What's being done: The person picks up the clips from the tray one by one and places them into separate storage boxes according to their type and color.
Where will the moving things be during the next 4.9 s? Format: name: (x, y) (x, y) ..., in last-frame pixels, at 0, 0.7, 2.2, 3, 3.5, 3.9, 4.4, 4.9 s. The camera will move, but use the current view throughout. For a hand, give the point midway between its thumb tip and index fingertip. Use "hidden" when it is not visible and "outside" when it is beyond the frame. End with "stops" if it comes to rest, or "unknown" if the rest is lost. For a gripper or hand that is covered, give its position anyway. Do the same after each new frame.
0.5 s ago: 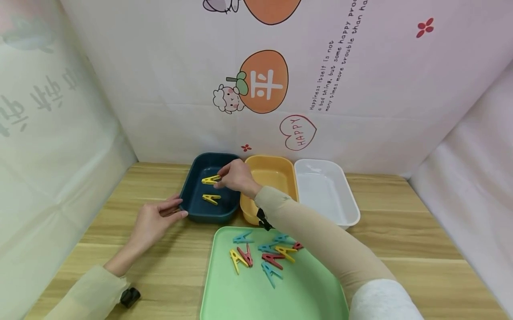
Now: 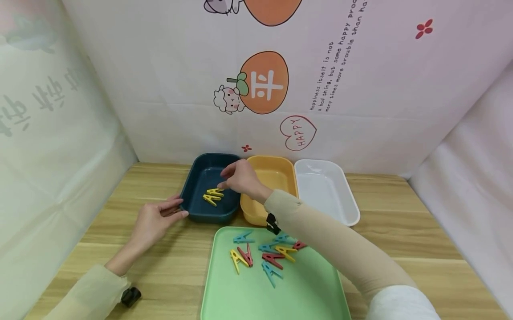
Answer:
right hand: (224, 181) (253, 202) (293, 248) (295, 252) (291, 262) (287, 271) (286, 278) (288, 278)

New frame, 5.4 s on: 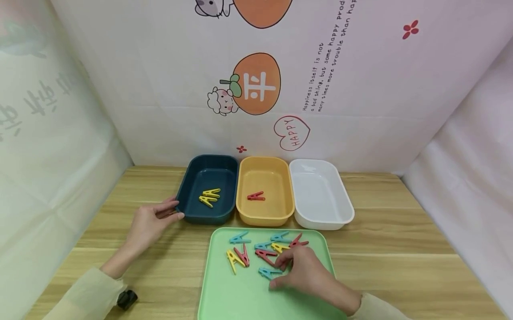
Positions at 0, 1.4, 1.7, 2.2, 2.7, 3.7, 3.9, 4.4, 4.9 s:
light blue clothespin: (269, 273) (277, 273) (277, 273) (280, 272) (279, 271) (286, 261) (293, 254) (307, 220) (317, 193)
right hand: (276, 280) (290, 280) (290, 279) (292, 275) (291, 274) (299, 263) (304, 253) (321, 222) (329, 195)

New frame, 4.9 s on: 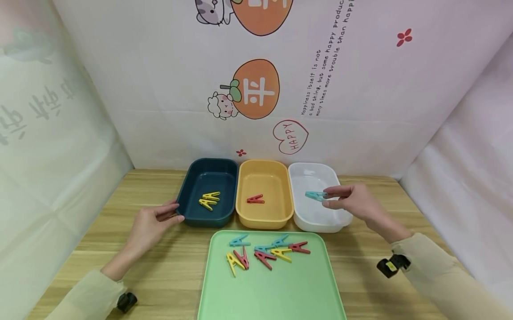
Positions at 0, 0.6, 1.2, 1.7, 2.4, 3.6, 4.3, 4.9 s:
light blue clothespin: (315, 196) (312, 184) (305, 188) (305, 197) stops
right hand: (328, 198) (324, 186) (316, 190) (317, 190) (322, 200) (317, 248) (308, 257) (298, 263)

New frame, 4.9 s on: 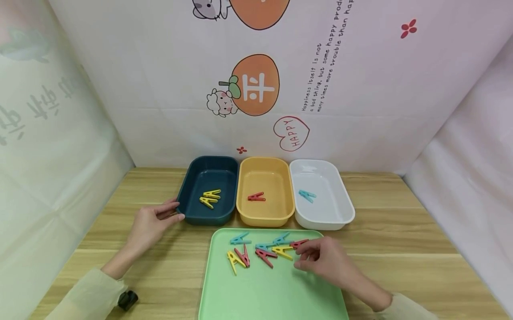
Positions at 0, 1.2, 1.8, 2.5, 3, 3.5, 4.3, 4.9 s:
right hand: (299, 261) (309, 244) (309, 255) (308, 258) (311, 256) (312, 254) (314, 251) (316, 243)

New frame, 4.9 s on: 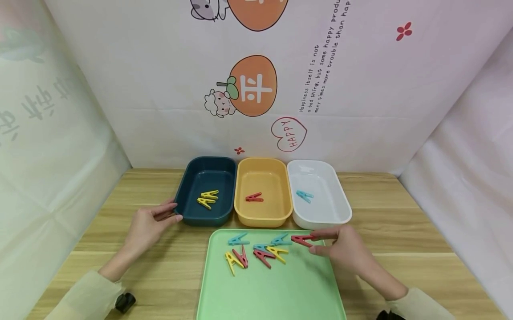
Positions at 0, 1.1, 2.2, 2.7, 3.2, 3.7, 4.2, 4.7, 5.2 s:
red clothespin: (301, 240) (289, 204) (264, 185) (257, 182) stops
right hand: (313, 243) (302, 206) (275, 186) (268, 183) (266, 185) (267, 183) (273, 184) (285, 202) (299, 220)

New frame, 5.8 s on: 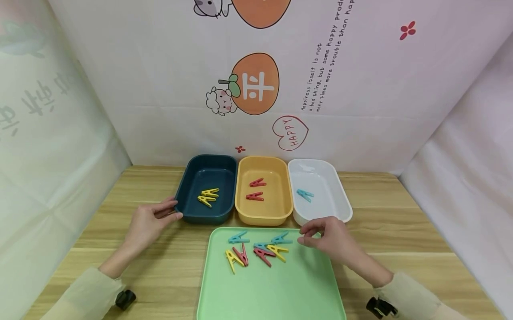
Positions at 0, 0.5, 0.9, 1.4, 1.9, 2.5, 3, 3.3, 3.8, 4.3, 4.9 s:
yellow clothespin: (277, 251) (277, 251) (277, 251) (277, 251) (277, 250) (277, 251) (281, 251) (281, 251) (284, 252) (285, 252) (289, 251)
right hand: (304, 237) (306, 246) (300, 250) (293, 252) (289, 256) (288, 258) (290, 258) (290, 258) (294, 257) (297, 257) (300, 254)

